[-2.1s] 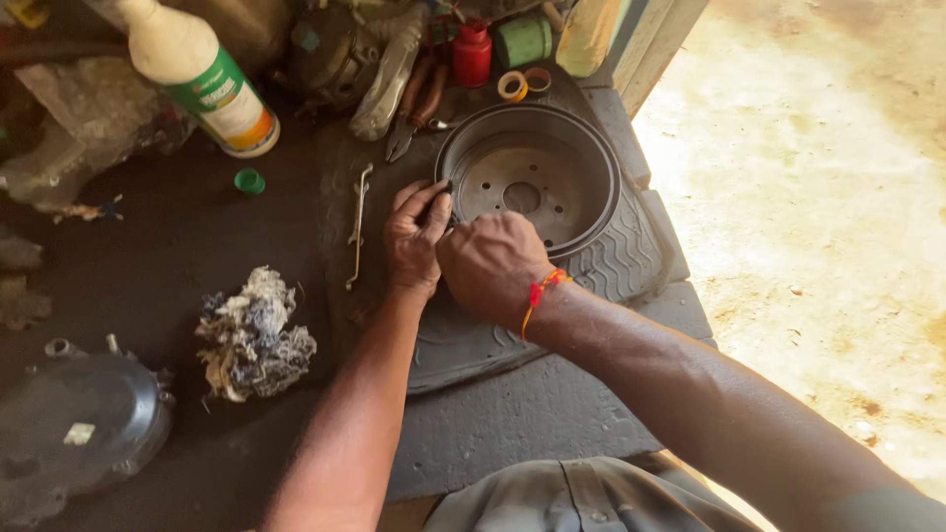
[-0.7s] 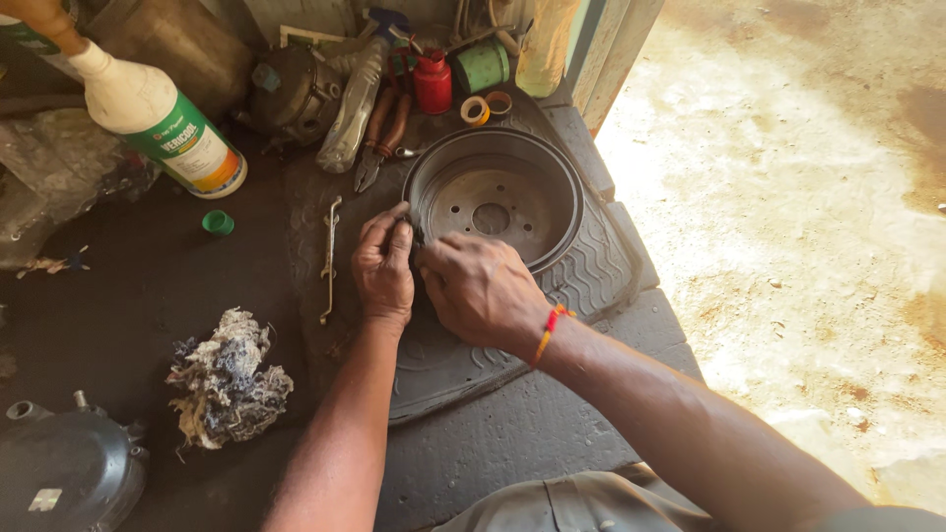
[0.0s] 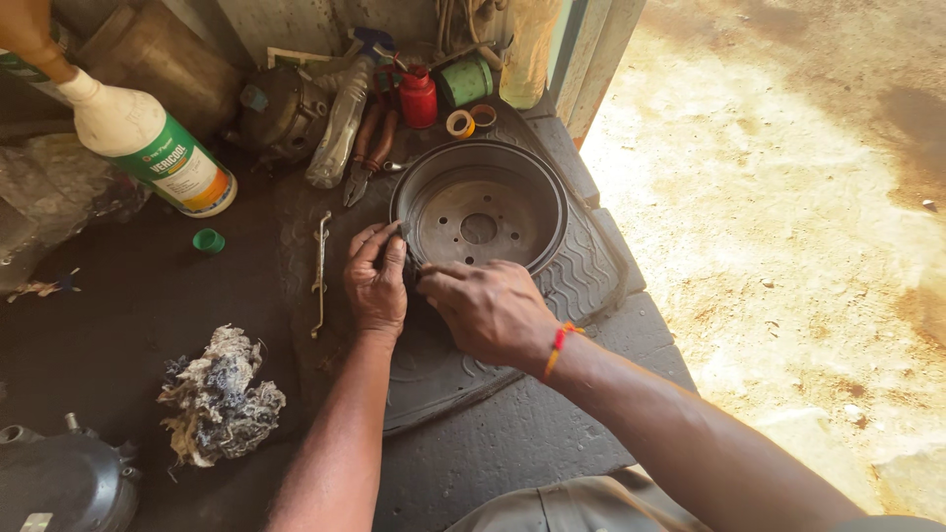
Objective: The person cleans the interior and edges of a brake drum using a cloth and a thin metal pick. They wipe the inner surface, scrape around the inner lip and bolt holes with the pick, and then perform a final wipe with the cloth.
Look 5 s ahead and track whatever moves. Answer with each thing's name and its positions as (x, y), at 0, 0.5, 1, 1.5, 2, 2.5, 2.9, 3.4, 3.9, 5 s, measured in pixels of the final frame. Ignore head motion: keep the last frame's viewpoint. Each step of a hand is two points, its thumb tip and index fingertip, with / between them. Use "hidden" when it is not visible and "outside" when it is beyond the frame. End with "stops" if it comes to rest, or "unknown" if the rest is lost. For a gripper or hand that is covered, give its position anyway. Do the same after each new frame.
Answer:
dark grey cloth: (409, 254) (466, 306) (477, 302) (479, 301) (481, 295) (481, 296) (492, 310) (490, 306) (406, 270) (377, 229)
thin metal pick: hidden (494, 279) (500, 275) (506, 273) (501, 271) (495, 272) (513, 282) (527, 281) hidden hidden
left hand: (400, 237)/(398, 224) (416, 241)/(398, 224) (440, 253)/(404, 217) (450, 264)/(408, 216) (452, 267)/(411, 216) (454, 263)/(408, 214) (453, 257)/(393, 210) (430, 251)/(381, 208) (384, 242)/(369, 216) (378, 266)/(371, 239)
right hand: (435, 298)/(424, 287) (521, 295)/(506, 285) (512, 277)/(503, 276) (516, 272)/(507, 273) (514, 269)/(508, 269) (515, 280)/(510, 277) (531, 289)/(521, 283) (561, 287)/(544, 279) (424, 271)/(412, 259) (381, 260)/(372, 239)

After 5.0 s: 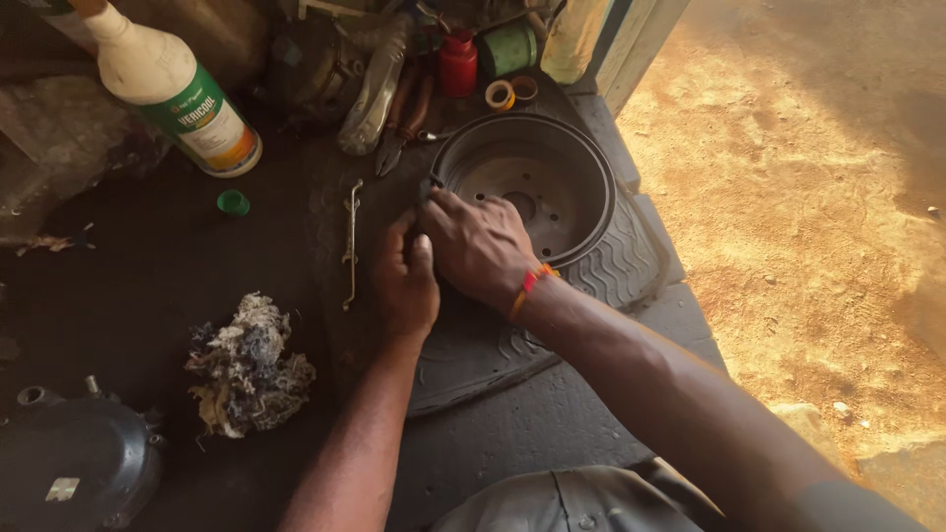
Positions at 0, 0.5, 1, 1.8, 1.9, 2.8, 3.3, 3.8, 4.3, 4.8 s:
dark grey cloth: (429, 198) (462, 271) (465, 276) (233, 171) (363, 181) (489, 219) (490, 221) (536, 236) (572, 238) (592, 209)
thin metal pick: hidden (483, 264) (487, 264) hidden hidden (603, 246) (586, 242) (599, 206) (611, 172) (622, 141)
left hand: (422, 237)/(416, 208) (442, 235)/(441, 221) (434, 233)/(439, 224) (430, 159)/(417, 159) (535, 211)/(523, 220) (549, 265)/(548, 258) (552, 266)/(550, 252) (510, 232)/(494, 224) (578, 313)/(576, 301) (449, 186)/(422, 170)
right hand: (435, 231)/(428, 208) (505, 302)/(492, 284) (513, 310)/(495, 293) (655, 338)/(641, 329) (647, 339)/(636, 326) (639, 238)/(631, 240) (603, 242)/(597, 241) (635, 213)/(627, 209) (652, 171)/(642, 167) (643, 151)/(633, 145)

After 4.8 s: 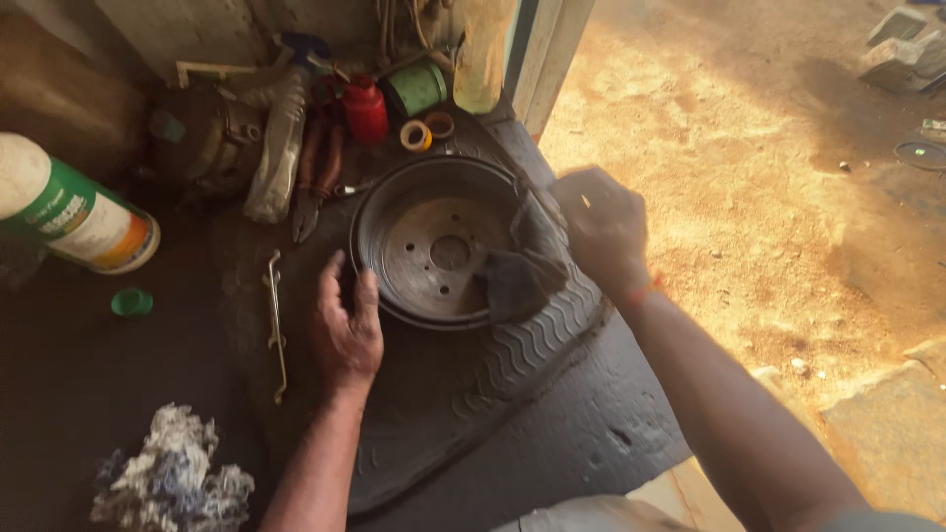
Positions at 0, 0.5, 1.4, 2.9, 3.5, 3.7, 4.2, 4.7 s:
dark grey cloth: (525, 266) (523, 248) (526, 248) (524, 242) (524, 238) (525, 241) (525, 243) (490, 228)
thin metal pick: (541, 192) (517, 155) (533, 157) (517, 156) (523, 149) (518, 153) (521, 155) hidden
right hand: (564, 199)/(552, 195) (524, 136)/(524, 143) (548, 133)/(541, 145) (529, 134)/(529, 151) (540, 136)/(532, 146) (528, 134)/(530, 146) (531, 133)/(533, 145) (473, 129)/(471, 124)

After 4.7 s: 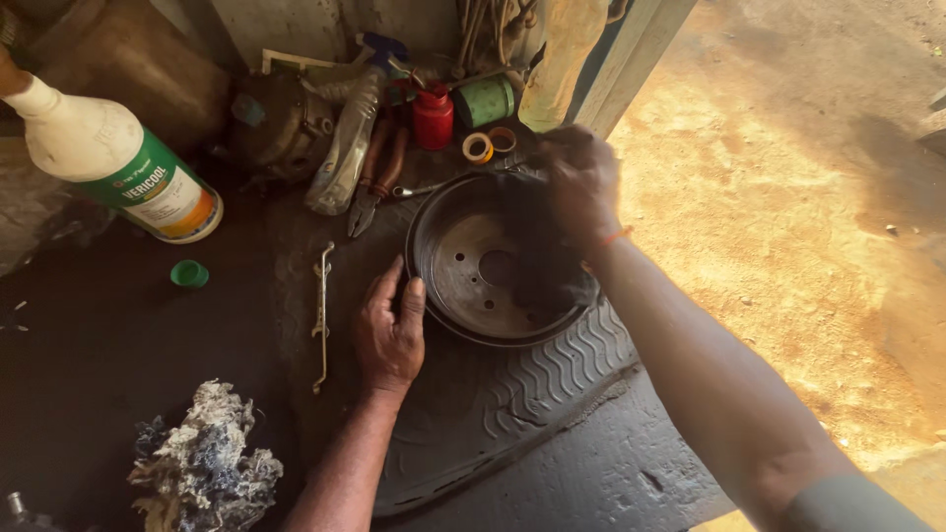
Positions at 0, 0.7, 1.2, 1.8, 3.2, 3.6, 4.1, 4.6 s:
dark grey cloth: (540, 244) (517, 263) (486, 246) (428, 257) (425, 287) (471, 295) (477, 267) (481, 292)
left hand: (417, 281)/(400, 257) (417, 284)/(403, 257) (414, 288)/(400, 259) (400, 296)/(398, 262) stops
right hand: (540, 146)/(538, 141) (479, 146)/(479, 146) (441, 156)/(442, 153) (432, 254)/(429, 247) (421, 257)/(420, 251) (497, 369)/(484, 355) (437, 298)/(438, 291) (515, 345)/(505, 338)

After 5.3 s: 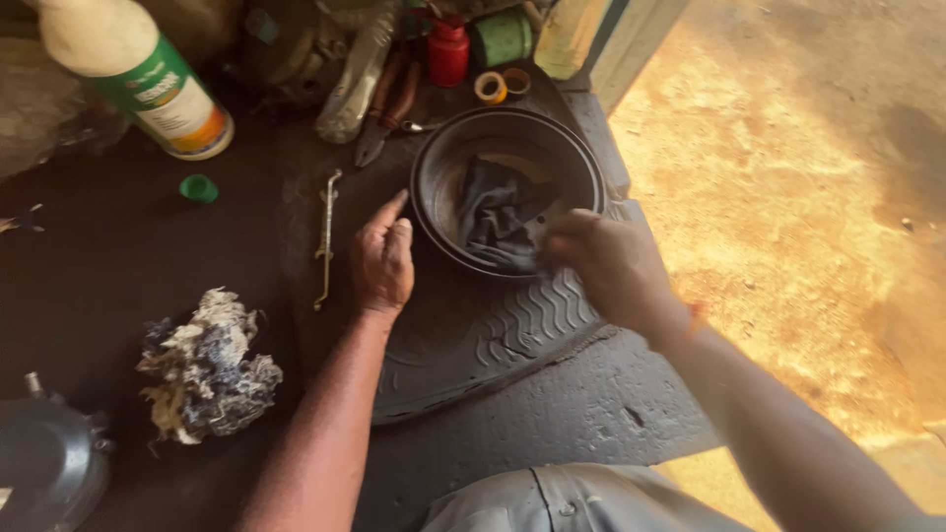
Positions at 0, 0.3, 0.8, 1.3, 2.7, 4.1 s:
dark grey cloth: (503, 214) (509, 217) (512, 204) (521, 192) (515, 201) (502, 207)
thin metal pick: hidden (609, 206) (648, 161) (620, 100) (523, 39) (449, 89)
right hand: (551, 244)/(544, 242) (607, 234)/(579, 234) (640, 187)/(617, 189) (608, 102)/(602, 107) (498, 59)/(496, 55) (449, 103)/(460, 100)

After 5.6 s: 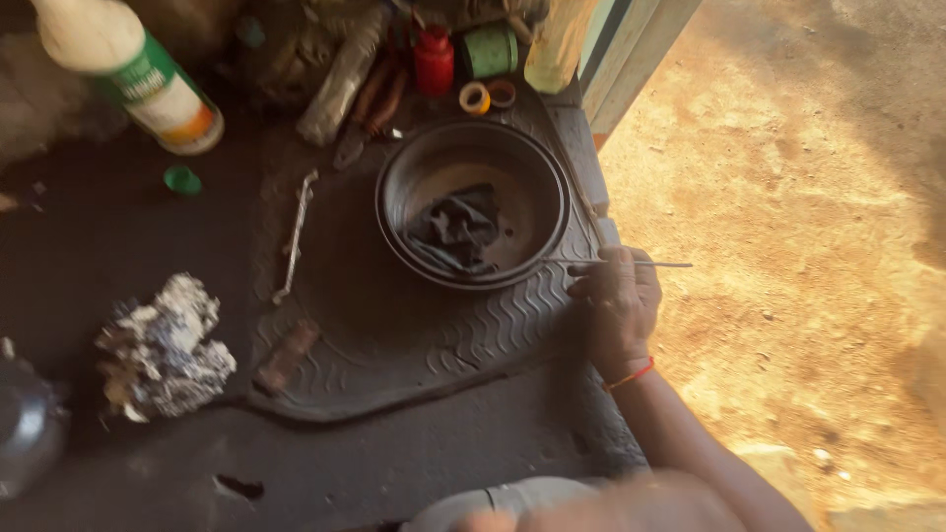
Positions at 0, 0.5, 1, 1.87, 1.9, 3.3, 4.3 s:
dark grey cloth: (455, 231) (455, 231) (472, 227) (339, 204) (340, 206) (337, 200) (340, 197)
thin metal pick: (618, 263) (633, 259) (674, 241) (586, 173) (598, 180) (602, 178) (556, 221)
left hand: (621, 513)/(672, 507) (640, 521)/(669, 513) (460, 251)/(471, 196) (338, 208)/(336, 188) stops
right hand: (626, 250)/(607, 254) (575, 267)/(571, 268) (632, 230)/(614, 233) (575, 172)/(568, 170) (581, 175)/(573, 174) (581, 187)/(577, 198) (562, 231)/(554, 230)

